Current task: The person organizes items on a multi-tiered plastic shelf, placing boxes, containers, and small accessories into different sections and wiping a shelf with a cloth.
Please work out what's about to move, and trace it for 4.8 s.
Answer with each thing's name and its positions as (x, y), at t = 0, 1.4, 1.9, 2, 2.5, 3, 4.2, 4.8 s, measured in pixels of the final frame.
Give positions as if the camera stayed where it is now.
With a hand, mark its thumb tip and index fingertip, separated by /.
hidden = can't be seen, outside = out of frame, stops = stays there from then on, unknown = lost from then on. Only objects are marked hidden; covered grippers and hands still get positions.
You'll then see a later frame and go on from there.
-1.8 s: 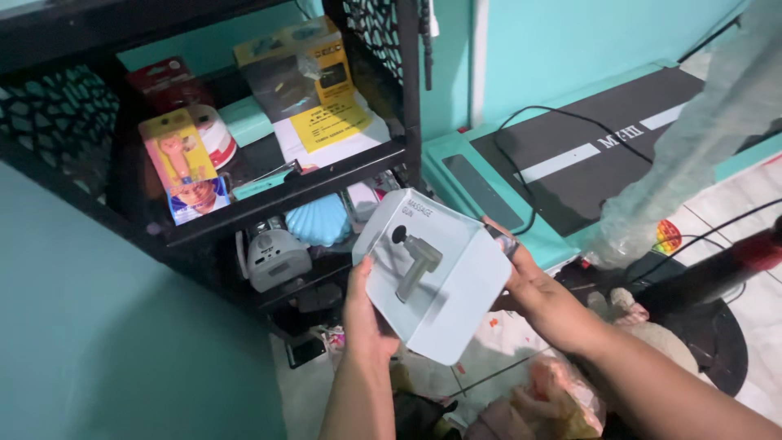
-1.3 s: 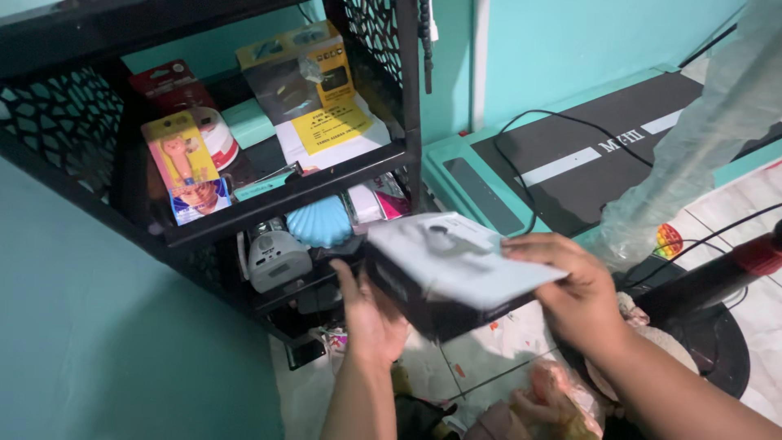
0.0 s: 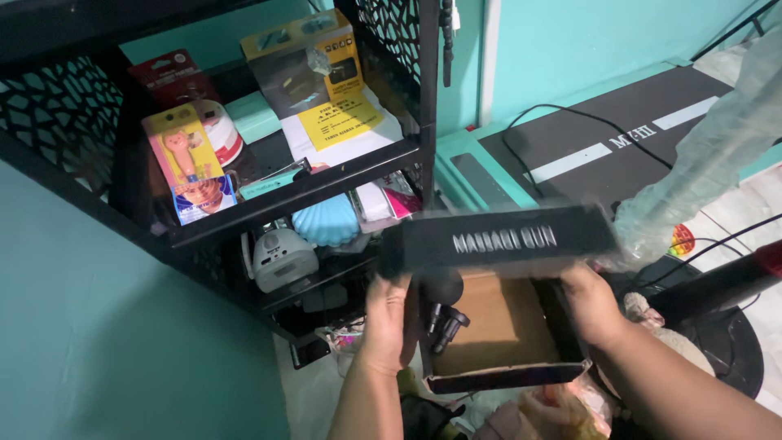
black and white massage gun box: (499, 306) (439, 283) (442, 285) (449, 286) (458, 295) (451, 299) (502, 355) (429, 269)
left hand: (391, 273)/(425, 258) (404, 308)/(393, 261) (400, 310)/(393, 258) (405, 310)/(401, 258) (407, 302)/(412, 274) (418, 293)/(407, 261) (483, 356)/(454, 295) (411, 293)/(372, 260)
right hand: (551, 266)/(534, 251) (541, 276)/(521, 238) (539, 290)/(532, 238) (546, 281)/(537, 234) (558, 259)/(531, 257) (539, 297)/(518, 286) (527, 289)/(498, 293) (575, 218)/(520, 222)

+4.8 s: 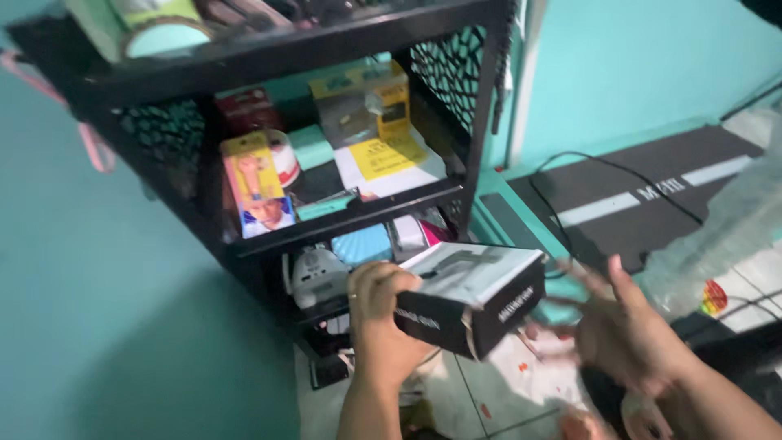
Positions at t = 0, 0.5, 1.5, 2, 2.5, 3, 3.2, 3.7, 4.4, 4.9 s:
black and white massage gun box: (470, 293) (378, 162) (358, 154) (380, 175) stops
pink quilted wallet: outside outside outside outside outside outside outside (488, 382) (353, 270) (315, 165)
left hand: (447, 317)/(415, 282) (366, 278)/(265, 262) (358, 272)/(291, 250) (346, 267)/(336, 261) (358, 272)/(351, 268) (371, 270)/(365, 265) (368, 269)/(362, 265) (386, 275)/(381, 275) (333, 266)/(325, 235) (316, 268)/(316, 252)
right hand: (608, 256)/(552, 258) (465, 160)/(444, 160) (380, 162)/(387, 131) (440, 335)/(431, 326) outside/(466, 415) outside/(500, 420) outside/(502, 435) (489, 375)/(480, 356) (383, 240)/(383, 192) (317, 144)/(333, 108)

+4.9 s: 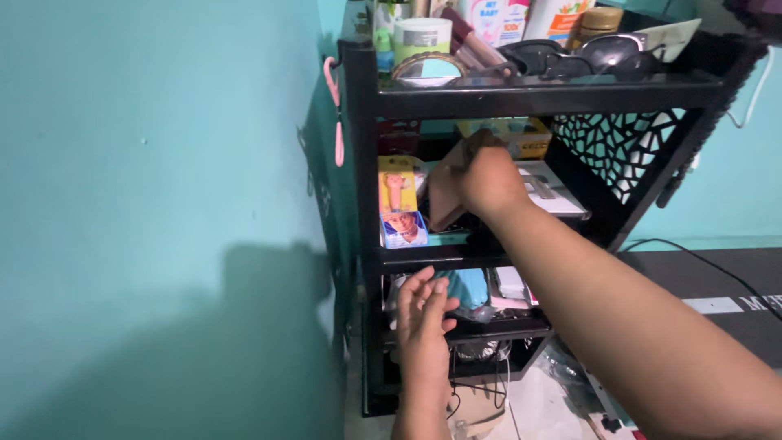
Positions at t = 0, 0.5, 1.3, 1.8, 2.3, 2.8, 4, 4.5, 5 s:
pink quilted wallet: (450, 189) (447, 192) (477, 196) stops
small black hook: hidden hidden hidden (427, 435) (427, 435) (427, 435) (427, 435) outside (466, 244)
left hand: (439, 285)/(433, 271) (431, 283)/(424, 273) (436, 291)/(436, 285) (432, 294)/(432, 285) (452, 294)/(451, 288) (437, 288)/(439, 286) (424, 376)/(419, 376) outside (433, 277)/(419, 269)
right hand: (453, 170)/(473, 142) (460, 174)/(475, 161) outside/(471, 428) outside outside/(557, 415) (550, 376)/(534, 364) (493, 240)/(515, 219) (487, 244)/(510, 210) (506, 301)/(525, 262)

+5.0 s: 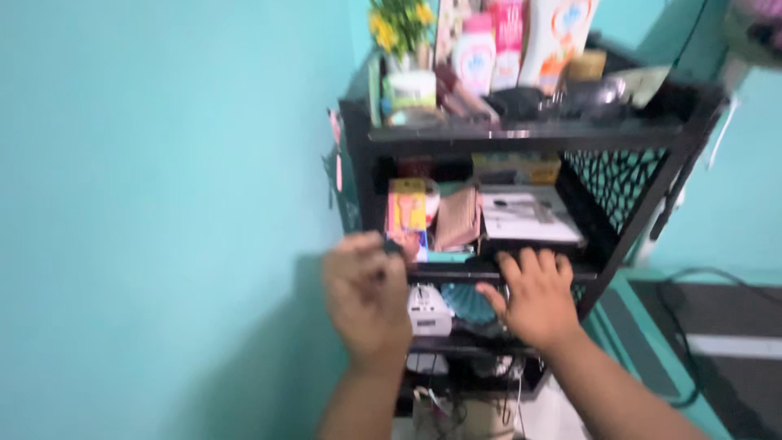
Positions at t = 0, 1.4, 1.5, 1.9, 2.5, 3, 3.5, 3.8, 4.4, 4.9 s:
small black hook: (391, 249) outside outside (315, 14) hidden hidden hidden hidden (352, 338) hidden
left hand: (395, 268)/(382, 261) outside outside (313, 0)/outside (332, 34)/(338, 31) (335, 50)/(338, 50) outside (282, 77)/(278, 52) (353, 333)/(350, 333) (367, 333)/(360, 332)
right hand: (480, 288)/(501, 252) (452, 117)/(455, 78) (441, 125)/(438, 96) (432, 130)/(425, 111) (434, 141)/(431, 121) (434, 134)/(433, 115) (439, 128)/(434, 112) (532, 202)/(528, 156) (474, 380)/(470, 335) (472, 406)/(466, 362)

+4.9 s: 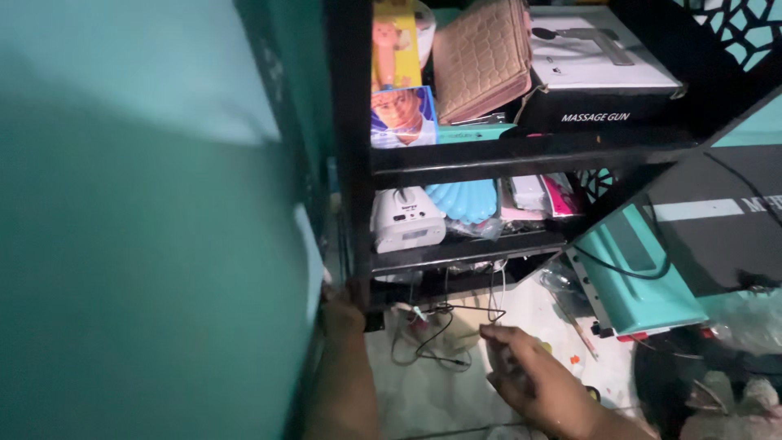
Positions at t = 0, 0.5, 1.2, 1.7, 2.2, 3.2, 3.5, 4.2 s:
small pink scissors: hidden hidden hidden (347, 305) (348, 331) outside (238, 32) outside
left hand: (340, 284)/(331, 283) (342, 302)/(340, 297) (327, 337)/(329, 332) (341, 311)/(341, 308) (344, 342)/(339, 332) outside outside unknown
right hand: (497, 382)/(487, 328) (504, 387)/(504, 335) (542, 412)/(525, 353) (531, 412)/(513, 366) (525, 407)/(510, 371) (503, 336)/(496, 303) (576, 343)/(567, 301) unknown

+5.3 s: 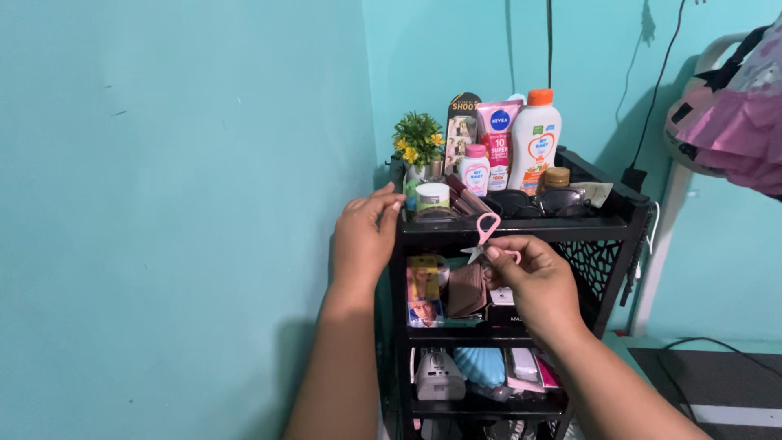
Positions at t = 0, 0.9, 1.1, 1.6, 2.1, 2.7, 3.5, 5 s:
small pink scissors: (486, 242) (483, 248) (470, 247) (364, 240) (370, 211) (362, 217) stops
thin black cable: outside outside outside outside outside outside (482, 426) outside
small black desk fan: (498, 412) (498, 412) (498, 412) (498, 412) (498, 412) (498, 412) (498, 412) outside
left hand: (398, 205)/(399, 197) (379, 198)/(391, 199) (387, 208)/(383, 189) (357, 222)/(367, 227) (353, 207)/(366, 222) (446, 383)/(444, 383) (440, 389)/(439, 389) (440, 379)/(436, 383)
right hand: (492, 253)/(489, 248) (490, 257)/(486, 254) (478, 260)/(474, 254) (444, 271)/(463, 239) (490, 277)/(499, 249) outside (508, 417)/(525, 423) outside

